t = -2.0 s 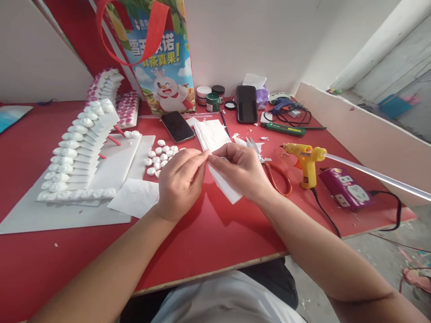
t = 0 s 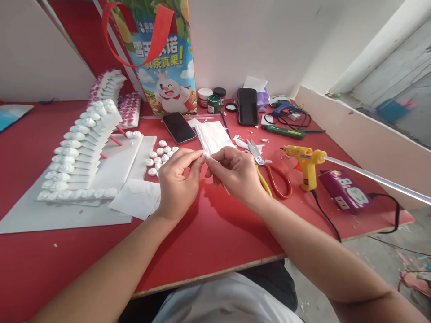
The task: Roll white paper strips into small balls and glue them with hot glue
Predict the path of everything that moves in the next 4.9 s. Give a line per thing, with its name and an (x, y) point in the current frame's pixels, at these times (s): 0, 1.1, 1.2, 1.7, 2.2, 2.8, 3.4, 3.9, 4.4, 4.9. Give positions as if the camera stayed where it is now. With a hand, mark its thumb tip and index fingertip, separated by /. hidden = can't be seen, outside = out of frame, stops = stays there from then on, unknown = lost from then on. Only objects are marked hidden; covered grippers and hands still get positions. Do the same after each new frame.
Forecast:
white tissue paper strip: (207, 156) (222, 170) (223, 170) (208, 153) (209, 157) (214, 161) (208, 150) (211, 157) (209, 155) (220, 166)
right hand: (204, 159)/(212, 168) (214, 147)/(213, 163) (211, 154)/(215, 163) (208, 157)/(212, 166) (210, 152)/(215, 164) (212, 154)/(209, 163) (209, 154)/(212, 163) (211, 155)/(216, 167) (212, 162)/(223, 170) (216, 152)/(211, 162)

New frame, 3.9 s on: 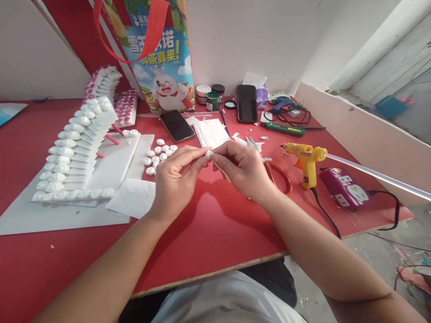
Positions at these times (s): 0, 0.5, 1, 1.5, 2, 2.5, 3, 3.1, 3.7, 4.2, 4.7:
white tissue paper strip: (209, 155) (207, 154) (219, 165) (207, 153) (209, 151) (208, 156) (217, 161) (216, 162) (207, 153) (212, 154) (219, 162)
left hand: (210, 157)/(216, 153) (209, 154)/(207, 152) (208, 155)/(208, 155) (208, 154)/(207, 152) (206, 158)/(210, 152) (209, 159)/(216, 154) (203, 154)/(211, 153) (203, 154)/(211, 154) (207, 155)/(214, 154) stops
right hand: (209, 153)/(215, 165) (210, 160)/(221, 168) (214, 150)/(210, 160) (207, 157)/(213, 158) (209, 153)/(214, 161) (207, 155)/(213, 163) (220, 134)/(215, 153) (218, 136)/(213, 151) (206, 157)/(216, 165) (209, 159)/(217, 165) (224, 132)/(214, 158)

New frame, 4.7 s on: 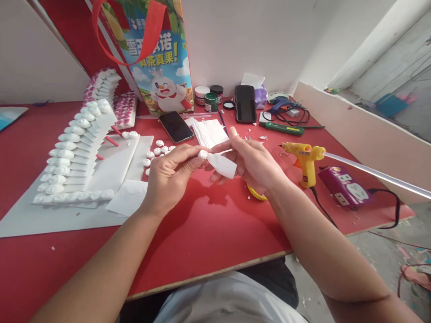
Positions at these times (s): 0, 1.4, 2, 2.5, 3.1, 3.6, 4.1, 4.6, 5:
white tissue paper strip: (216, 162) (204, 150) (205, 157) (211, 161) (204, 156) (203, 151) (209, 157) stops
left hand: (205, 157)/(212, 152) (203, 157)/(211, 143) (206, 158)/(213, 153) (205, 156)/(211, 152) (204, 156)/(210, 152) (204, 155)/(209, 147) (208, 161)/(211, 154) (212, 159)/(211, 154) (205, 154)/(207, 150)
right hand: (221, 132)/(212, 158) (205, 156)/(209, 167) (204, 156)/(210, 165) (213, 150)/(206, 159) (208, 158)/(209, 166) (207, 155)/(209, 172) (212, 157)/(211, 172) (213, 157)/(215, 169) (218, 136)/(206, 156)

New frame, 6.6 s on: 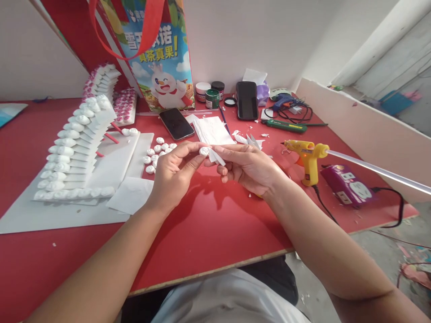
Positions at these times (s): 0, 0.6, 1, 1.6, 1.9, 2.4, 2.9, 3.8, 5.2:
left hand: (209, 153)/(210, 149) (207, 152)/(208, 145) (207, 154)/(211, 144) (205, 154)/(209, 147) (206, 154)/(213, 145) (212, 163)/(216, 156) (213, 163)/(211, 156) (201, 159)/(201, 155) (208, 160)/(205, 156)
right hand: (214, 149)/(209, 152) (209, 150)/(214, 162) (210, 155)/(209, 170) (209, 155)/(209, 170) (209, 155)/(209, 170) (214, 161)/(216, 172) (214, 161)/(216, 165) (208, 164)/(207, 159) (213, 159)/(220, 169)

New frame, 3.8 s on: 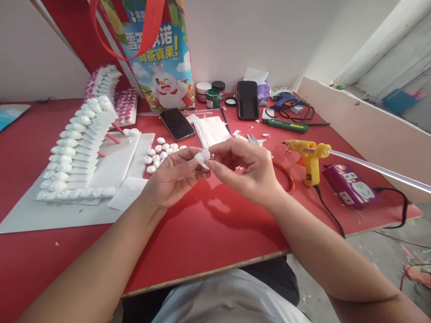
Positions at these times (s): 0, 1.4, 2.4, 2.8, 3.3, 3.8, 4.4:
white tissue paper strip: (203, 158) (205, 156) (195, 150) stops
yellow hot glue gun: (309, 153) (309, 153) (310, 135) (239, 151) (234, 154) stops
left hand: (201, 159)/(202, 155) (209, 160)/(205, 156) (201, 151)/(195, 151) (198, 150)/(191, 151) (200, 153)/(191, 152) stops
right hand: (209, 164)/(207, 159) (213, 159)/(221, 169) (283, 148)/(284, 150) (226, 161)/(230, 175) (225, 165)/(235, 180) (224, 167)/(239, 180) (224, 166)/(240, 181)

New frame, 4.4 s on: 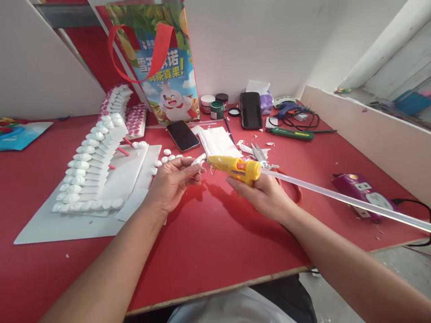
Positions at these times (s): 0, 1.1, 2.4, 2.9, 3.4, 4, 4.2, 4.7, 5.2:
white tissue paper strip: (199, 160) (199, 159) (199, 161) (201, 164) (200, 163) (204, 163) (206, 163) (206, 165) (206, 167)
yellow hot glue gun: (237, 169) (235, 170) (256, 159) (304, 154) stops
left hand: (204, 166)/(195, 164) (203, 165)/(195, 164) (203, 165)/(195, 163) (207, 167)/(201, 166) (204, 166)/(201, 165) (209, 166)/(203, 166) (211, 168)/(205, 168) stops
right hand: (228, 179)/(245, 193) (227, 180)/(244, 194) (243, 168)/(254, 183) (290, 159)/(305, 172) (302, 208)/(301, 196) (214, 162)/(211, 161) (212, 162)/(210, 163) (212, 163)/(210, 168) (216, 169)/(208, 172)

